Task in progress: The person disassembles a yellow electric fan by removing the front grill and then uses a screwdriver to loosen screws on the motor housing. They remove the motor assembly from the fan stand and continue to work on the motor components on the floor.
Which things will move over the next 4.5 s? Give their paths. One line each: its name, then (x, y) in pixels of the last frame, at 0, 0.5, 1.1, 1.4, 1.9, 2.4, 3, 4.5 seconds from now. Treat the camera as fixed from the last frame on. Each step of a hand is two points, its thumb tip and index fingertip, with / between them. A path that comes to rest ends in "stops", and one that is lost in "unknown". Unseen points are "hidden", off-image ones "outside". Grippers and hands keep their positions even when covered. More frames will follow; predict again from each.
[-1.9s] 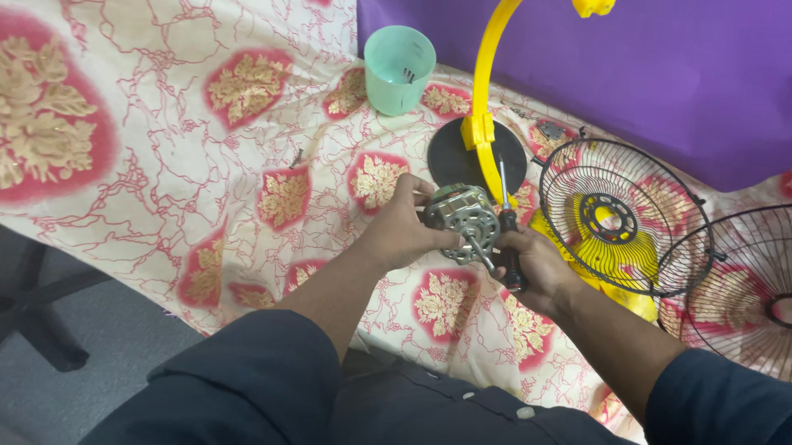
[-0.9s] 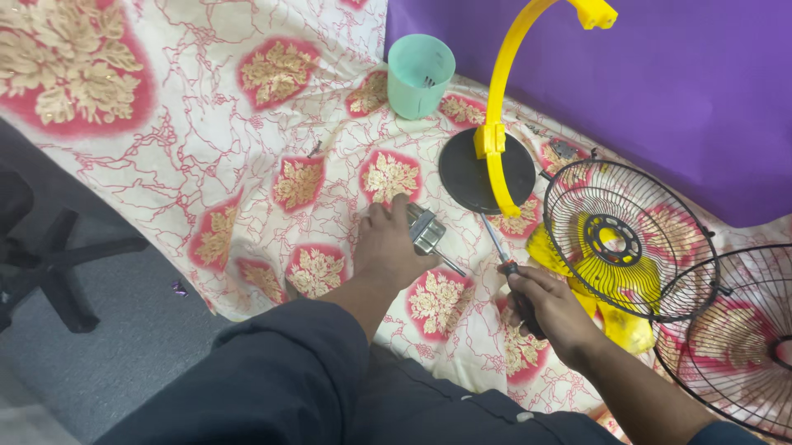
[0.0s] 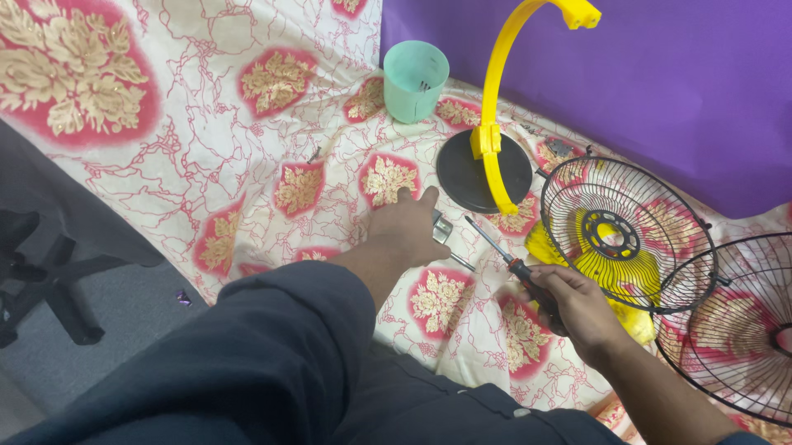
metal fan motor with shaft: (436, 227) (433, 234) (435, 235) (438, 239) (438, 238) (438, 237) (439, 236) (428, 245)
screwdriver with black and red handle: (516, 267) (518, 265) (506, 267) (503, 265) (502, 266) (502, 265) (503, 266) (496, 263)
left hand: (441, 255)/(426, 199) (448, 263)/(428, 208) (444, 263)/(426, 210) (446, 268)/(432, 215) (447, 262)/(433, 211) (460, 245)/(434, 213) (454, 247)/(433, 212) (443, 255)/(426, 219)
right hand: (540, 276)/(524, 279) (544, 275)/(527, 268) (532, 284)/(521, 273) (526, 279)/(514, 269) (524, 281)/(514, 271) (523, 280)/(512, 269) (530, 274)/(515, 279) (517, 279)/(507, 273)

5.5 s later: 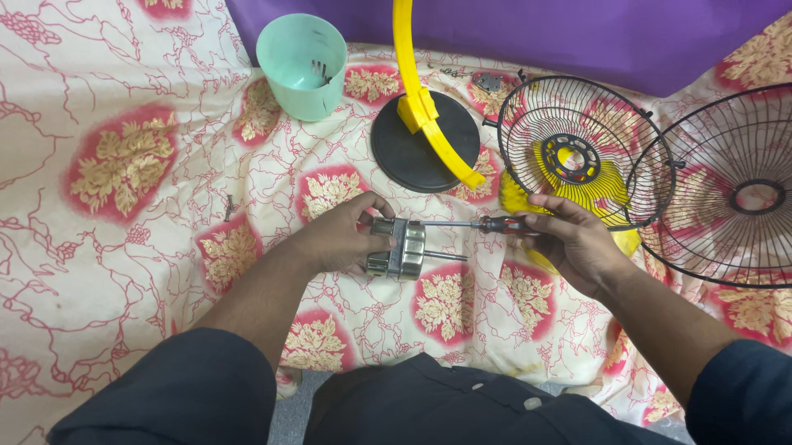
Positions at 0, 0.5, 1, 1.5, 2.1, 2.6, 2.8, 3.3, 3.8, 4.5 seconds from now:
right hand: (538, 221)/(533, 203) (539, 227)/(534, 220) (534, 225)/(528, 221) (545, 222)/(533, 220) (542, 236)/(534, 218) (556, 224)/(548, 224) (557, 220)/(551, 216) (563, 224)/(558, 224) (563, 229)/(557, 220) (568, 225)/(562, 225)

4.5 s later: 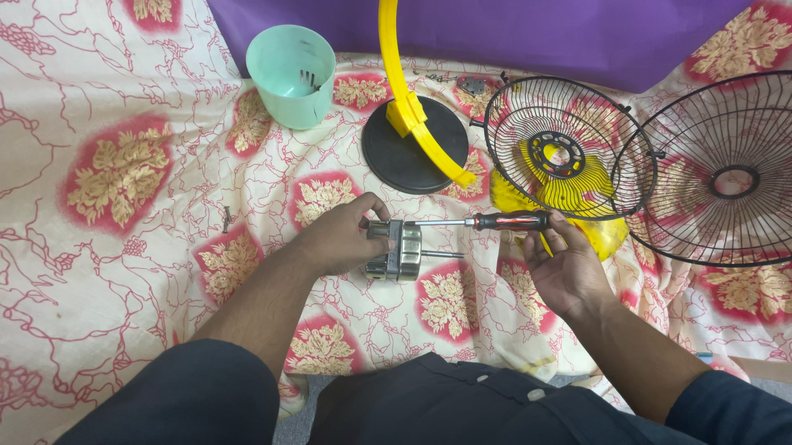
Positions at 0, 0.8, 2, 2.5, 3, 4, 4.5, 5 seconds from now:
metal fan motor with shaft: (394, 250) (396, 246) (398, 242) (401, 245) (411, 235) (415, 235) stops
screwdriver with black and red handle: (476, 221) (474, 223) (472, 210) (477, 211) (490, 212) (495, 211) stops
left hand: (390, 249)/(384, 224) (390, 239)/(373, 217) (396, 236)/(373, 217) (403, 236)/(381, 218) (414, 228)/(392, 208) (418, 233)/(399, 209) (410, 233)/(399, 209) (418, 234)/(401, 209)
right hand: (558, 217)/(551, 217) (552, 212)/(547, 211) (551, 205)/(543, 203) (557, 207)/(547, 207) (566, 212)/(557, 209) (576, 206)/(566, 203) (577, 208)/(565, 204) (574, 215)/(567, 204)

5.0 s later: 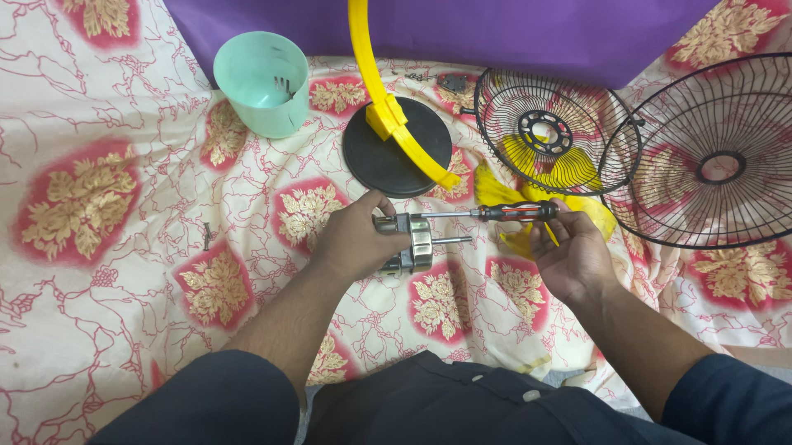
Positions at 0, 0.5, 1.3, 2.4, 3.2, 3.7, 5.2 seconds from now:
right hand: (561, 211)/(554, 200) (557, 215)/(552, 210) (556, 205)/(547, 204) (556, 198)/(547, 194) (556, 202)/(550, 197) (561, 195)/(556, 194) (558, 189)/(555, 192)

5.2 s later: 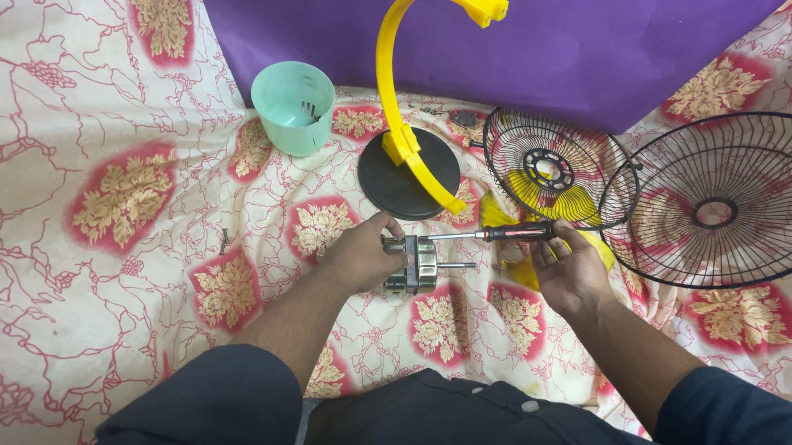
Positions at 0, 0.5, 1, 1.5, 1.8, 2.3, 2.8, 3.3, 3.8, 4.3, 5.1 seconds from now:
left hand: (409, 263)/(396, 238) (412, 261)/(399, 237) (411, 260)/(398, 237) (418, 267)/(383, 241) (412, 264)/(384, 245) (403, 244)/(397, 229) (406, 257)/(401, 236) (408, 261)/(402, 238) (414, 259)/(408, 237) (414, 258)/(406, 232) (406, 260)/(400, 238)

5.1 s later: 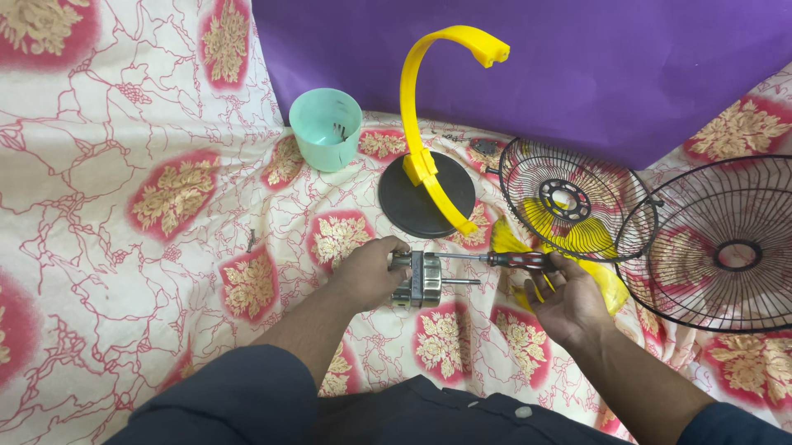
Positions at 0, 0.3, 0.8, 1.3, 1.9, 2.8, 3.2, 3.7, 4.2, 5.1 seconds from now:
metal fan motor with shaft: (417, 278) (418, 281) (418, 279) (418, 280) (421, 278) (421, 277) (423, 279) (416, 274) (388, 254) (368, 256)
screwdriver with black and red handle: (494, 258) (493, 262) (495, 265) (496, 270) (495, 258) (496, 264) (498, 253) (492, 249) (466, 255) (452, 270)
left hand: (410, 274)/(407, 254) (408, 276)/(403, 255) (412, 275)/(407, 255) (411, 276)/(407, 256) (413, 274)/(410, 251) (413, 275)/(411, 254) (413, 276)/(411, 254) (439, 283)/(397, 260) (407, 276)/(368, 240) (447, 257)/(447, 272)
right hand: (559, 257)/(551, 257) (566, 249)/(554, 250) (581, 248)/(554, 249) (576, 255)/(552, 259) (563, 253)/(555, 254) (558, 256)/(547, 254) (566, 251)/(557, 252) (566, 248)/(557, 250) (540, 259)/(525, 254) (489, 278)/(479, 274)

